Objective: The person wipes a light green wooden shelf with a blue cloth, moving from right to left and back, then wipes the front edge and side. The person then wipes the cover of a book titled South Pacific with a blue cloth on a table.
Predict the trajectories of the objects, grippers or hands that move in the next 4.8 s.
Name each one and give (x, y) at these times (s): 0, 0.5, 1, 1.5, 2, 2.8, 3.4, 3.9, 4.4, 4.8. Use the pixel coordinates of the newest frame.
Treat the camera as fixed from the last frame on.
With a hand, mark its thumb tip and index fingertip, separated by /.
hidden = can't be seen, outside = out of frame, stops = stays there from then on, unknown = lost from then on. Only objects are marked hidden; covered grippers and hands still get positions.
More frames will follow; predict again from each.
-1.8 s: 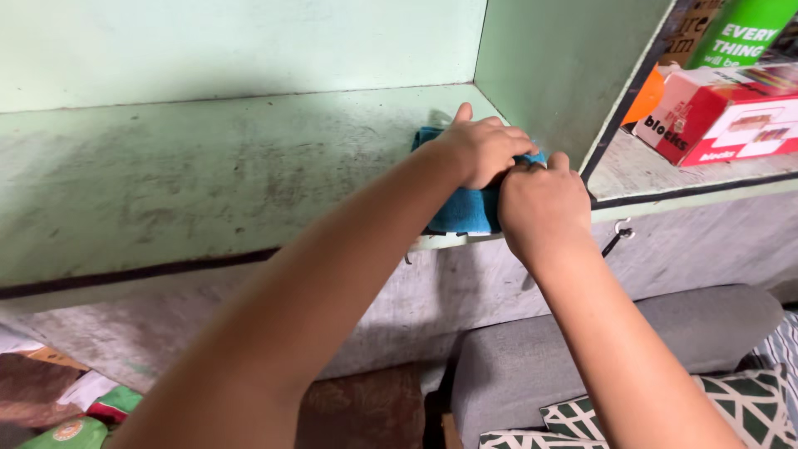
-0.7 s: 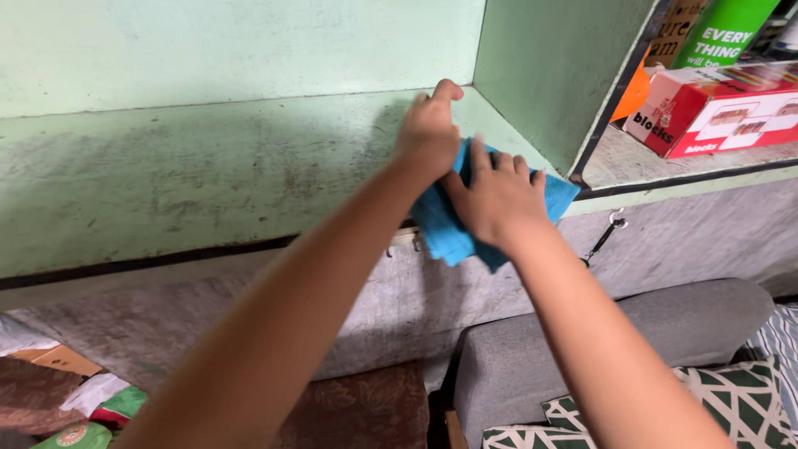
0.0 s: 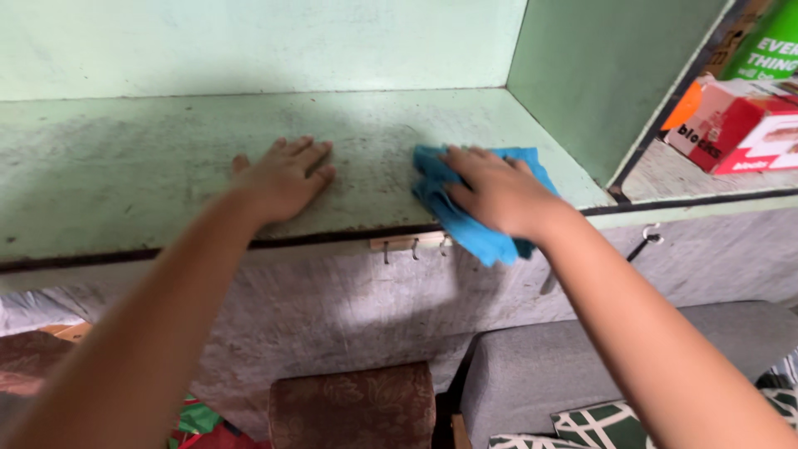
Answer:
blue cloth: (484, 203) (497, 141) (507, 119) (491, 113) (510, 123) (552, 193) (576, 160) (534, 176) (481, 188) (480, 162)
left hand: (334, 171)/(324, 141) (332, 173)/(322, 145) (330, 175)/(320, 147) (331, 173)/(319, 148) (331, 172)/(318, 146) (330, 169)/(320, 142) (328, 169)/(317, 143) (320, 163)/(312, 143) (322, 165)/(314, 142) (323, 159)/(315, 127)
right hand: (457, 191)/(453, 157) (483, 125)/(480, 96) (486, 98)/(490, 96) (479, 96)/(482, 98) (497, 110)/(504, 111) (546, 160)/(552, 163) (605, 129)/(601, 93) (490, 165)/(501, 136) (428, 197)/(420, 155) (431, 160)/(421, 134)

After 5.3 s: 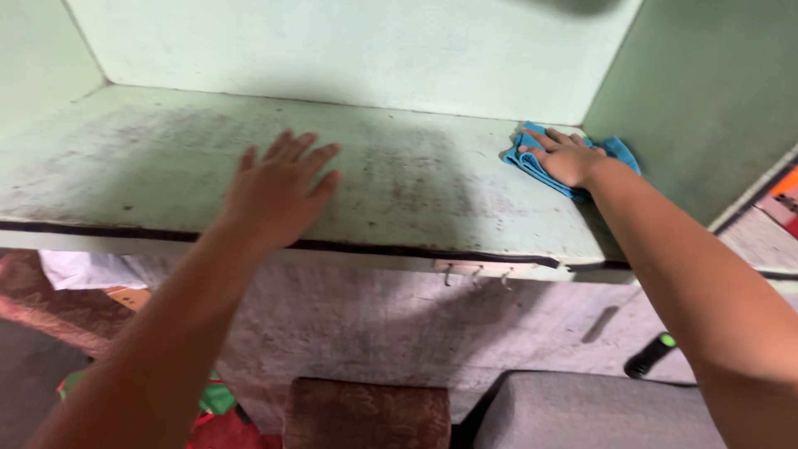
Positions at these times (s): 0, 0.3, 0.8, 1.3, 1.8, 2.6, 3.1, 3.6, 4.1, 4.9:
blue cloth: (567, 161) (507, 150) (515, 161) (522, 195) (503, 221) (501, 175) (475, 160) (418, 137) (442, 139) (394, 165)
left hand: (335, 176)/(331, 145) (272, 167)/(263, 126) (282, 180)/(273, 145) (286, 183)/(276, 147) (287, 181)/(276, 143) (292, 178)/(277, 137) (291, 177)/(264, 150) (293, 176)/(264, 137) (288, 176)/(269, 126) (269, 192)/(261, 148)
right hand: (522, 148)/(528, 129) (462, 144)/(460, 122) (476, 154)/(462, 130) (478, 194)/(458, 170) (464, 221)/(440, 191) (452, 162)/(454, 134) (437, 153)/(429, 128) (378, 132)/(374, 111) (401, 134)/(396, 110) (363, 170)/(350, 164)

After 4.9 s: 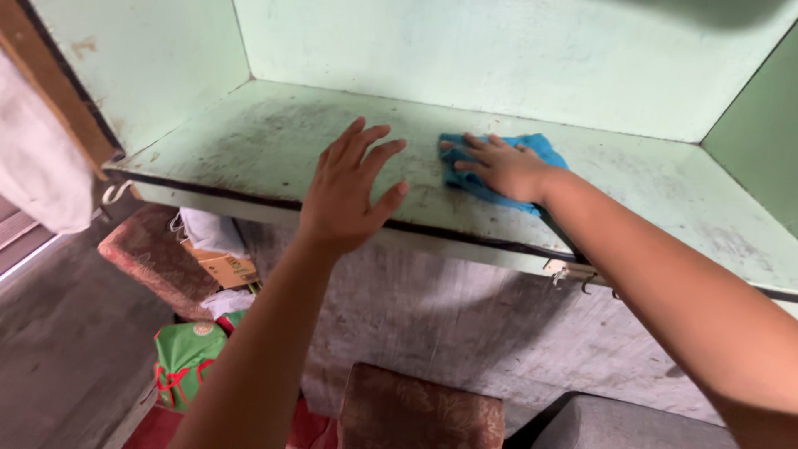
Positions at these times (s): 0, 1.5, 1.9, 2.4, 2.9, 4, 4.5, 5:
blue cloth: (499, 170) (426, 200) (402, 177) (446, 166) (417, 162) (287, 157) (265, 135) (234, 140)
left hand: (404, 183)/(399, 144) (289, 226)/(267, 171) (286, 217)/(270, 174) (286, 203)/(276, 172) (282, 201)/(273, 171) (193, 160)/(197, 117) (120, 132)/(142, 94) (69, 101)/(134, 81)
right hand: (469, 171)/(453, 165) (398, 190)/(396, 166) (365, 182)/(350, 163) (396, 161)/(393, 133) (375, 160)/(367, 137) (266, 174)/(242, 152) (222, 143)/(214, 121) (200, 144)/(190, 129)

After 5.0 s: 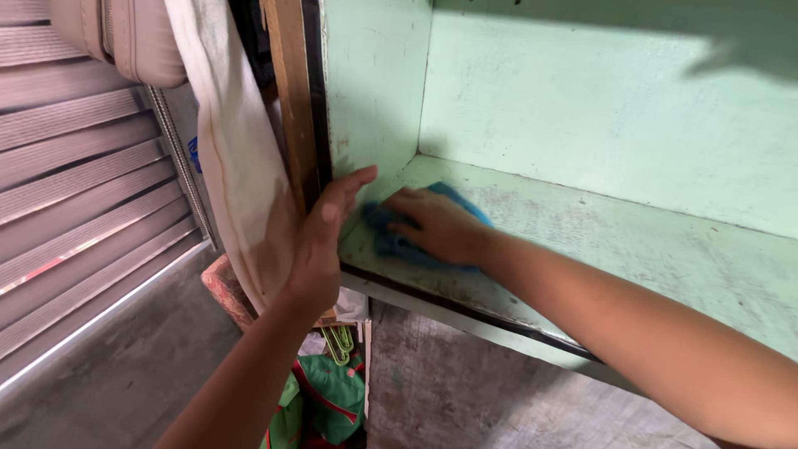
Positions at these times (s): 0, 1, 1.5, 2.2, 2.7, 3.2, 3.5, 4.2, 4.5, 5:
blue cloth: (424, 227) (454, 172) (442, 185) (400, 249) (541, 284) (486, 217) (458, 189) (434, 191) (412, 228) (411, 281)
left hand: (329, 202)/(367, 172) (365, 191)/(373, 170) (364, 186)/(380, 165) (367, 188)/(370, 174) (366, 191)/(388, 168) (347, 182)/(365, 131) (348, 178)/(369, 135) (352, 177)/(372, 141) (352, 177)/(372, 153) (349, 199)/(368, 174)
right hand: (392, 230)/(379, 210) (421, 169)/(428, 159) (405, 179)/(412, 172) (364, 259)/(347, 249) (484, 232)/(474, 195) (457, 206)/(453, 184) (432, 175)/(435, 161) (397, 181)/(412, 171) (376, 220)/(382, 202) (368, 290)/(338, 270)

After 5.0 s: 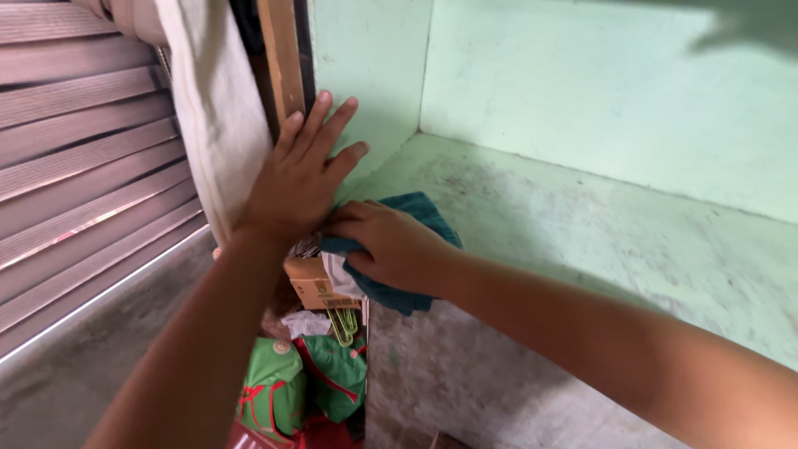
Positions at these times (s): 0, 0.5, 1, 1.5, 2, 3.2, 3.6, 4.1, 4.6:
blue cloth: (397, 252) (517, 279) (608, 271) (480, 256) (495, 183) (488, 168) (541, 185) (615, 204) (712, 233)
left hand: (338, 169)/(358, 144) (369, 189)/(382, 162) (407, 193)/(401, 161) (412, 173)/(396, 148) (433, 184)/(420, 158) (434, 187)/(426, 152) (432, 188)/(427, 155) (451, 191)/(443, 157) (570, 204)/(557, 167)
right hand: (354, 258)/(325, 237) (459, 247)/(451, 200) (590, 238)/(616, 219) (467, 247)/(428, 222) (473, 172)/(455, 150) (459, 158)/(459, 137) (515, 171)/(512, 149) (589, 185)/(579, 160) (679, 210)/(669, 182)

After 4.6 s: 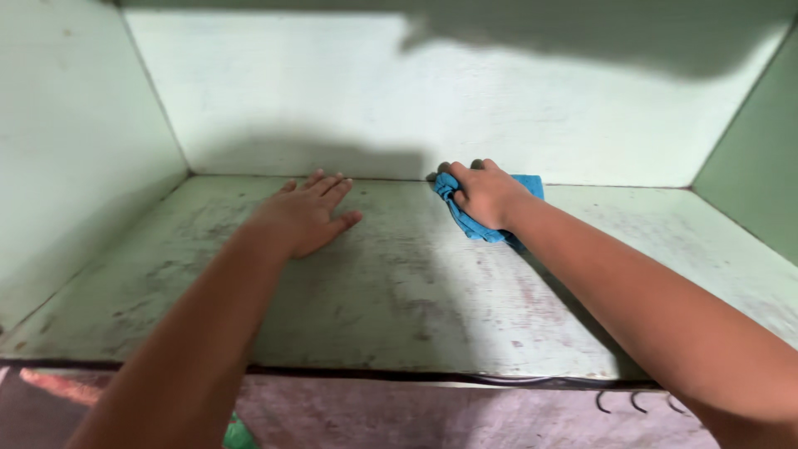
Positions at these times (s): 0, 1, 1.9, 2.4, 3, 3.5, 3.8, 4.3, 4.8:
blue cloth: (486, 207) (656, 216) (696, 197) (682, 217) (677, 256) (693, 236) (671, 218) (633, 241) (696, 236)
left hand: (356, 216)/(345, 180) (481, 213)/(463, 179) (494, 198)/(477, 173) (493, 202)/(476, 176) (513, 209)/(502, 179) (503, 195)/(493, 174) (504, 200)/(493, 176) (515, 211)/(501, 186) (520, 225)/(505, 199)
right hand: (456, 194)/(445, 169) (625, 199)/(621, 182) (685, 180)/(689, 161) (668, 199)/(672, 186) (644, 232)/(616, 217) (669, 182)/(662, 168) (631, 203)/(644, 181) (593, 237)/(577, 204) (660, 223)/(666, 198)

